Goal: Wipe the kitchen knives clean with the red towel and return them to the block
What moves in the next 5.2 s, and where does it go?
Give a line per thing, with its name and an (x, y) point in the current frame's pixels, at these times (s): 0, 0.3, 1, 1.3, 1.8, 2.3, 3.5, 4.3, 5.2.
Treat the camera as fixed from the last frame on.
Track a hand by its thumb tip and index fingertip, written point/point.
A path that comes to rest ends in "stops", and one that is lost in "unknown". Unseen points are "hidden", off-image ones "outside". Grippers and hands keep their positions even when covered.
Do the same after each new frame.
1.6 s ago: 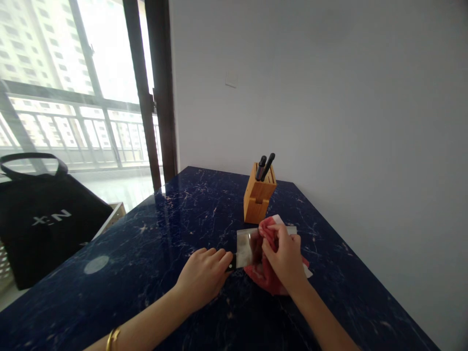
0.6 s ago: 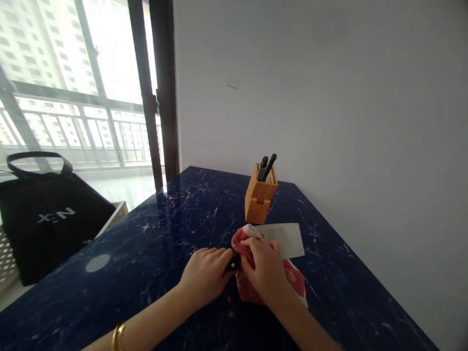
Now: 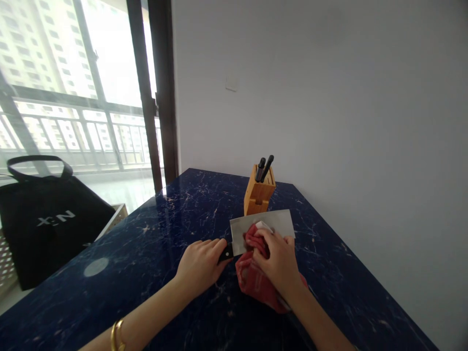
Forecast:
steel cleaver with black handle: (253, 226) (251, 225) (252, 232) (251, 241) (265, 239) (260, 238) (258, 236) (257, 234) (256, 221)
red and white towel: (257, 272) (256, 273) (272, 262) (268, 264) (265, 279) (266, 282) (285, 279) (284, 279) (272, 277)
left hand: (231, 258)/(224, 253) (228, 254)/(221, 250) (229, 256)/(223, 252) (233, 264)/(226, 259) (233, 272)/(229, 267) (235, 271)/(227, 264) (231, 267)/(226, 258) (233, 266)/(226, 259) (232, 257)/(228, 253)
right hand: (255, 250)/(251, 241) (256, 252)/(252, 241) (280, 233)/(281, 225) (271, 237)/(270, 226) (245, 263)/(244, 259) (248, 264)/(245, 260) (246, 267)/(244, 263) (244, 263)/(241, 258) (244, 258)/(239, 249)

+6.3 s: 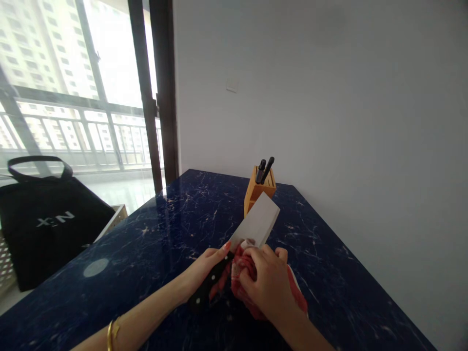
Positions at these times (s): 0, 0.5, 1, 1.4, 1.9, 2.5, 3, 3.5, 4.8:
steel cleaver with black handle: (251, 228) (238, 210) (212, 206) (210, 209) (207, 229) (185, 219) (198, 230) (200, 236) (202, 248)
red and white towel: (256, 281) (261, 278) (280, 282) (280, 280) (272, 294) (273, 270) (259, 278) stops
left hand: (229, 243)/(232, 274) (222, 239)/(218, 263) (220, 239)/(231, 248) (212, 232)/(226, 235) (215, 232)/(216, 246) (202, 223)/(203, 237) (220, 236)/(221, 258) (225, 242)/(227, 263) (227, 250)/(230, 266)
right hand: (246, 264)/(243, 261) (249, 265)/(244, 258) (232, 264)/(232, 255) (233, 273)/(234, 261) (252, 272)/(250, 265) (284, 226)/(280, 227) (247, 253)/(246, 234) (243, 252)/(241, 247) (246, 251)/(243, 248)

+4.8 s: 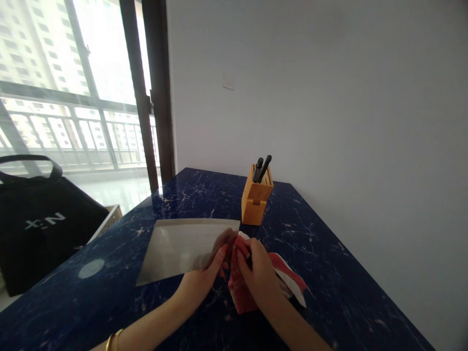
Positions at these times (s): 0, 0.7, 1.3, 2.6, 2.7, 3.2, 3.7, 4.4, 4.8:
steel cleaver with black handle: (199, 248) (198, 236) (197, 235) (197, 235) (198, 235) (198, 234) (194, 231) (195, 233) (200, 239)
left hand: (224, 250)/(227, 265) (215, 236)/(219, 235) (218, 237)/(216, 229) (218, 237)/(218, 232) (219, 238)/(219, 232) (218, 238)/(217, 230) (215, 235)/(213, 229) (212, 234)/(212, 225) (222, 241)/(221, 232)
right hand: (243, 249)/(240, 247) (246, 243)/(242, 237) (247, 244)/(244, 242) (250, 243)/(248, 240) (250, 243)/(248, 240) (239, 253)/(239, 246) (254, 237)/(252, 238) (253, 239)/(249, 234) (250, 242)/(247, 243)

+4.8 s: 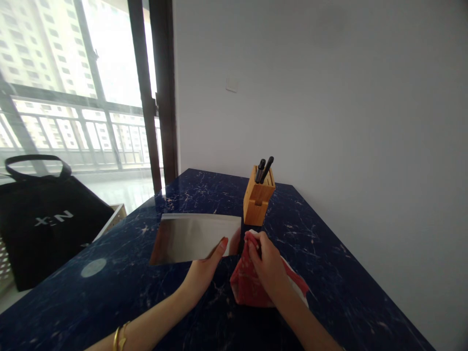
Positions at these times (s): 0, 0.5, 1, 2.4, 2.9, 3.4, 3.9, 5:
steel cleaver with black handle: (203, 237) (202, 234) (196, 232) (197, 230) (197, 230) (198, 229) (199, 227) (215, 217)
left hand: (225, 240)/(224, 231) (224, 239)/(224, 232) (215, 233)/(212, 225) (216, 233)/(212, 223) (216, 234)/(213, 228) (217, 233)/(216, 228) (214, 227)/(219, 230) (211, 224)/(215, 222)
right hand: (252, 241)/(249, 242) (243, 252)/(242, 245) (255, 240)/(252, 234) (263, 235)/(260, 232) (247, 253)/(244, 239) (250, 248)/(244, 236) (243, 249)/(243, 238) (253, 246)/(247, 255)

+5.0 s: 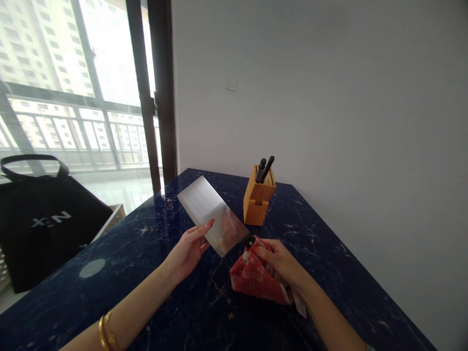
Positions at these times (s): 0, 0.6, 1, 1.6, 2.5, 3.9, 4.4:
steel cleaver with black handle: (216, 217) (214, 224) (214, 230) (213, 228) (210, 223) (205, 217) (191, 209)
left hand: (211, 224)/(215, 222) (212, 228)/(214, 229) (216, 232)/(218, 233) (217, 231)/(218, 232) (212, 227)/(214, 228) (204, 222)/(205, 220) (187, 212)/(187, 209)
right hand: (254, 247)/(248, 255) (259, 237)/(256, 241) (249, 244)/(248, 237) (244, 250)/(241, 242) (248, 244)/(250, 241) (242, 252)/(244, 242) (249, 251)/(252, 258)

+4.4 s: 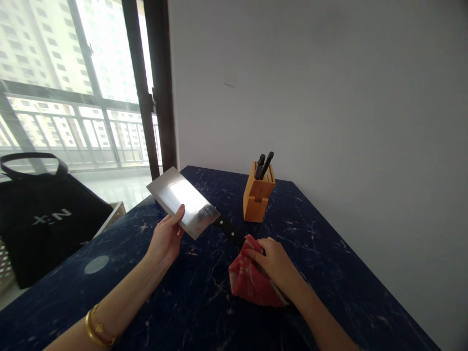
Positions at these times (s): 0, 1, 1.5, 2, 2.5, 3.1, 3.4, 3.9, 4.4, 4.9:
steel cleaver with black handle: (189, 206) (200, 213) (232, 191) (264, 169) (297, 147) (272, 161) (272, 160) (273, 158) (274, 158) (282, 160)
left hand: (185, 209)/(185, 206) (196, 218)/(196, 214) (222, 249)/(228, 266) (214, 229)/(202, 248) (217, 233)/(204, 252) (222, 238)/(208, 259) (220, 234)/(208, 255) (214, 229)/(204, 247) stops
right hand: (248, 248)/(251, 255) (248, 217)/(248, 210) unknown

